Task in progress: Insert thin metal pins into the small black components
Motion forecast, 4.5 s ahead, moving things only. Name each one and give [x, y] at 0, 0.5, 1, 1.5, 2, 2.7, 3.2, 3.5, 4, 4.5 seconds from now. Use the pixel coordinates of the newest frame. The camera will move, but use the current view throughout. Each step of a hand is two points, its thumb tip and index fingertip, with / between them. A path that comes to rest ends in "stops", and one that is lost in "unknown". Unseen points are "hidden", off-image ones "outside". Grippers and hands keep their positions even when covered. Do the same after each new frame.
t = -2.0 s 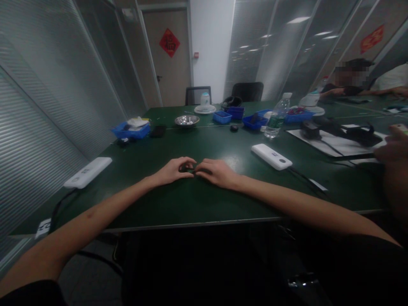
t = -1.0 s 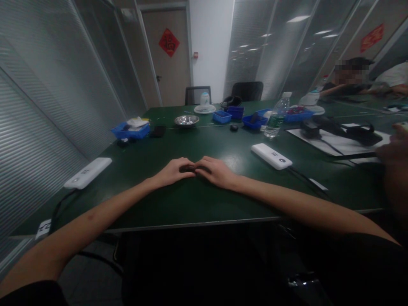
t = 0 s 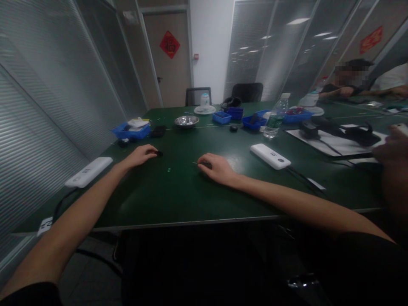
small black component: [158, 153] [146, 150] [138, 150] [138, 150] [138, 150] [138, 151] [138, 152] [139, 151] [140, 150] hidden
left hand: [158, 156]/[158, 154] [155, 156]/[155, 151] [168, 171]/[171, 169] [140, 143]/[137, 140] [138, 149]/[136, 146] [139, 151]/[137, 148] [146, 151]/[146, 149] [144, 151]/[143, 148] [143, 149]/[141, 148] unknown

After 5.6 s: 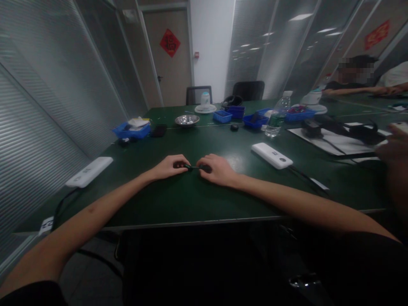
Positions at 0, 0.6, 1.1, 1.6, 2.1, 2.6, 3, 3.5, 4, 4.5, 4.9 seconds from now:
thin metal pin tool: [196, 167] [194, 167] [198, 166] [201, 159] stops
small black component: [187, 167] [187, 168] [190, 168] [192, 171] [182, 163] [172, 159] [130, 149] [126, 147] [133, 151] stops
left hand: [188, 170]/[191, 167] [188, 169]/[190, 167] [191, 174]/[197, 162] [191, 174]/[196, 172] [180, 166]/[185, 162] [172, 163]/[175, 159] [135, 152]/[134, 150] [130, 146]/[129, 144] [129, 153]/[134, 150] [127, 150]/[126, 148] [129, 150]/[127, 147]
right hand: [201, 171]/[199, 168] [201, 172]/[197, 168] [200, 170]/[197, 166] [204, 162]/[202, 160] [203, 163]/[202, 161] stops

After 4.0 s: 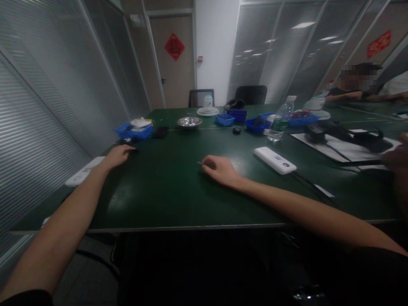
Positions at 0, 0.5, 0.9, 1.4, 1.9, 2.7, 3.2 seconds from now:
thin metal pin tool: [201, 162] [200, 164] [200, 163] [200, 164] [199, 164] [197, 165] [198, 171]
small black component: [134, 151] [134, 152] [134, 152] [134, 152] [134, 151] [187, 169] [190, 173]
left hand: [131, 154]/[135, 150] [128, 150]/[128, 148] [130, 150]/[129, 147] [133, 150]/[132, 146] [136, 152]/[134, 147] [185, 171]/[188, 166] [189, 174]/[192, 170]
right hand: [205, 167]/[203, 165] [205, 168]/[203, 165] [205, 168]/[202, 166] [204, 168]/[202, 166] [204, 168]/[202, 166] [203, 170]/[199, 166] [204, 175]/[200, 173]

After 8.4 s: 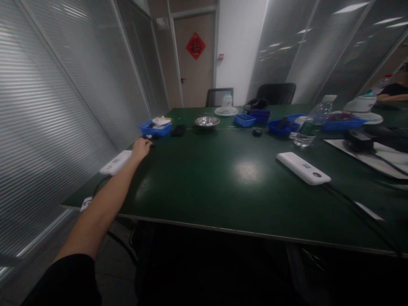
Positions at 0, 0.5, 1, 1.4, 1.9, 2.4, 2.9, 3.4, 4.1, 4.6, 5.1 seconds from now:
thin metal pin tool: hidden hidden [220, 161] [215, 169] [214, 170] [215, 168] [220, 164] [225, 160] [225, 161] stops
small black component: [151, 145] [153, 146] [196, 159] [203, 169] [207, 171] [208, 170] [211, 172] [213, 174] [189, 153] [154, 145] [153, 145]
left hand: [151, 143]/[152, 143] [153, 146]/[154, 144] [194, 160]/[196, 158] [204, 171]/[207, 168] [206, 172]/[210, 170] [207, 171]/[213, 169] [212, 177]/[217, 168] [212, 176]/[214, 173] [188, 154]/[190, 152] [153, 146]/[157, 144] [153, 146]/[155, 143]

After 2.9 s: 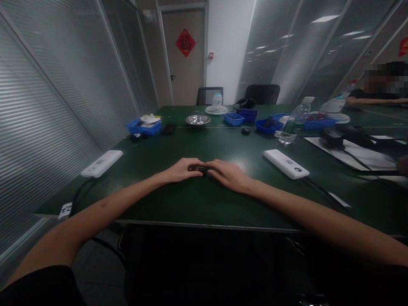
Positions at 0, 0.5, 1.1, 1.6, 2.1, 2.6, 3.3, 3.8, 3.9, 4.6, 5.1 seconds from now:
small black component: [202, 171] [203, 173] [179, 152] [142, 145] [141, 145] [179, 154] [199, 169] [200, 170] [201, 170] [190, 161] [141, 146]
left hand: [203, 176]/[207, 166] [202, 174]/[205, 172] [178, 154]/[181, 151] [142, 146]/[146, 144] [141, 145]/[144, 143] [179, 156]/[181, 150] [198, 171]/[202, 167] [199, 173]/[203, 168] [200, 173]/[204, 167] [188, 163]/[193, 159] [143, 147]/[144, 144]
right hand: [211, 173]/[204, 167] [222, 160]/[217, 159] [222, 161]/[217, 160] [221, 162]/[217, 161] [220, 163]/[216, 161] [217, 167]/[213, 164] [217, 171]/[211, 168] [215, 171]/[210, 168] [215, 171]/[210, 167] [218, 165]/[215, 163] [218, 166]/[214, 163]

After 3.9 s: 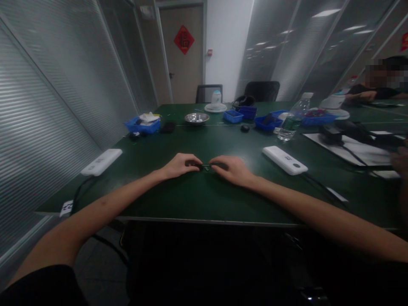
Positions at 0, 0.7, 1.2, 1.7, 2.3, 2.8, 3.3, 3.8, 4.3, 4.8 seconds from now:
small black component: [200, 167] [189, 158] [140, 145] [136, 145] [135, 145] [136, 146] [136, 146] [142, 146] [200, 167] [199, 167]
left hand: [199, 170]/[203, 164] [188, 160]/[192, 157] [142, 145]/[143, 142] [138, 145]/[140, 141] [136, 145]/[140, 142] [139, 144]/[138, 141] [139, 144]/[137, 143] [146, 144]/[146, 144] [198, 168]/[200, 166] [199, 169]/[203, 166]

